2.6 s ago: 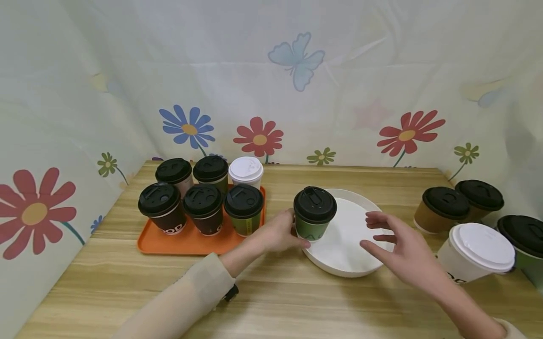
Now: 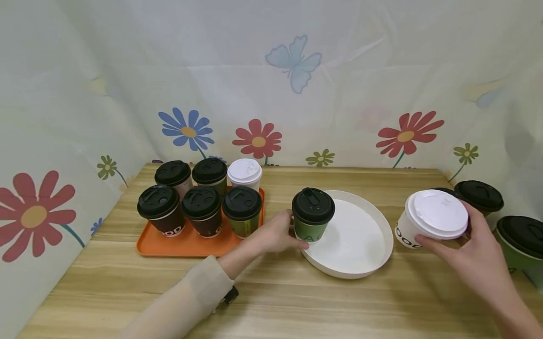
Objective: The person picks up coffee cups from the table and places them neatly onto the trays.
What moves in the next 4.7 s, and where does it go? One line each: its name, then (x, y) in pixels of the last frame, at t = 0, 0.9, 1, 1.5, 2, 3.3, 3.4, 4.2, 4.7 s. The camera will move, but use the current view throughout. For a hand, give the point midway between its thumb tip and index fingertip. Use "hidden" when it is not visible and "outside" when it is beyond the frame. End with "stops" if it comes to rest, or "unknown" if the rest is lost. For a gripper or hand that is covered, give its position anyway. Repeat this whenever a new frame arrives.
white coffee cup with white lid: (429, 220) (357, 205) (353, 202) (341, 192) (331, 187) stops
brown coffee cup with black lid: (447, 192) (447, 192) (447, 192) (447, 192) (447, 192) (447, 192) (447, 192) (435, 209) (428, 210)
right hand: (432, 216) (361, 200) (356, 199) (345, 190) (336, 187) (433, 195) (443, 195) (441, 203) (435, 200)

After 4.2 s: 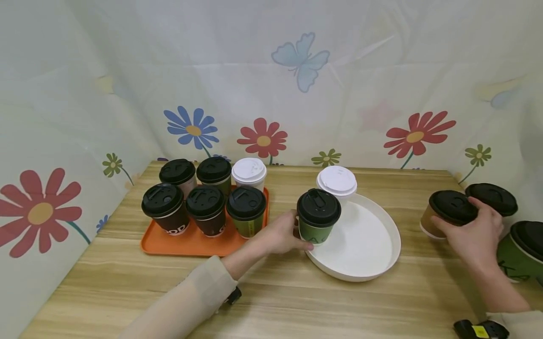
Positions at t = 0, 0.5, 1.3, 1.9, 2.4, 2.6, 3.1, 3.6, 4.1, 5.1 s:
white coffee cup with white lid: (337, 186) (337, 186) (337, 186) (337, 186) (337, 186) (337, 186) (337, 186) (335, 188) (328, 190) (316, 207)
brown coffee cup with black lid: (447, 214) (439, 214) (422, 201) (379, 215) (372, 207) (372, 204) (372, 203) (370, 202) (363, 198) (345, 192)
green coffee cup with black lid: (318, 216) (318, 216) (318, 216) (318, 216) (318, 216) (318, 216) (318, 216) (319, 217) (322, 225) (339, 240)
left hand: (312, 230) (312, 230) (312, 230) (313, 230) (313, 230) (312, 230) (313, 230) (311, 231) (300, 222) (312, 226)
right hand: (451, 206) (445, 203) (429, 193) (382, 206) (375, 200) (374, 198) (384, 205) (393, 230) (389, 222) (387, 213)

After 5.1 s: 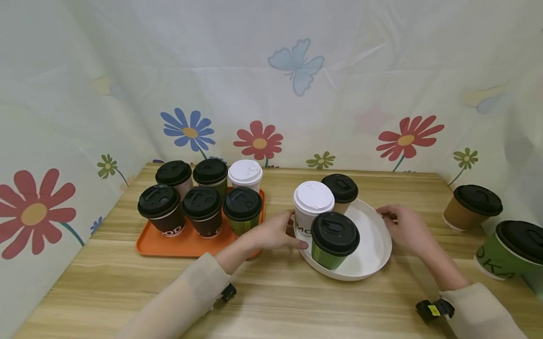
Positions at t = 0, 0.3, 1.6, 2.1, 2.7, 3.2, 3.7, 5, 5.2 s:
brown coffee cup with black lid: (339, 193) (334, 192) (328, 192) stops
green coffee cup with black lid: (510, 250) (510, 250) (510, 250) (503, 247) (497, 245) (466, 235) (464, 235) (378, 207) (371, 208)
green coffee cup with black lid: (333, 240) (341, 244) (349, 246) stops
right hand: (380, 214) (377, 208) (459, 223) unknown

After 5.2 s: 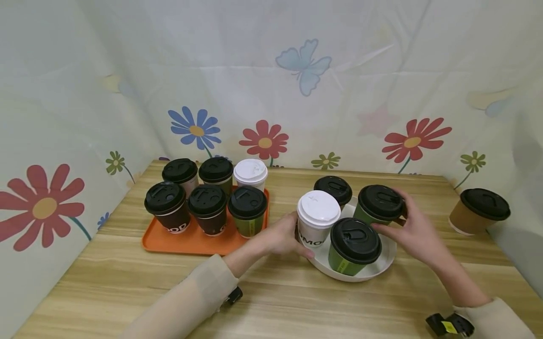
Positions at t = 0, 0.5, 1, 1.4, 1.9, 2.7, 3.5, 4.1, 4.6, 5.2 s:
green coffee cup with black lid: (377, 209) (371, 201) stops
brown coffee cup with black lid: (478, 211) (478, 211) (478, 211) (478, 211) (478, 211) (471, 210) (430, 213) (407, 223) (400, 228) (391, 235)
right hand: (382, 205) (375, 197) (378, 196) (411, 200) (479, 191) (480, 204) (436, 208) (413, 222) (404, 228) (391, 234)

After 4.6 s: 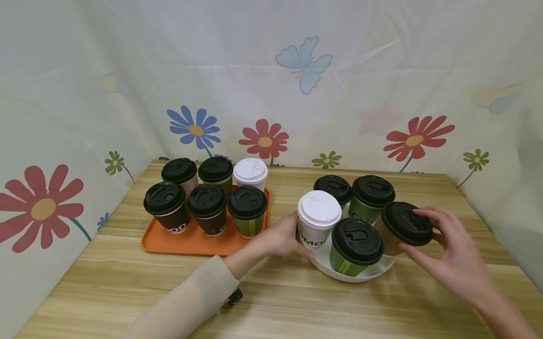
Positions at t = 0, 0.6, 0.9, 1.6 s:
brown coffee cup with black lid: (401, 228) (392, 235) (391, 235) (399, 235)
right hand: (406, 228) (393, 234) (395, 233) (395, 250)

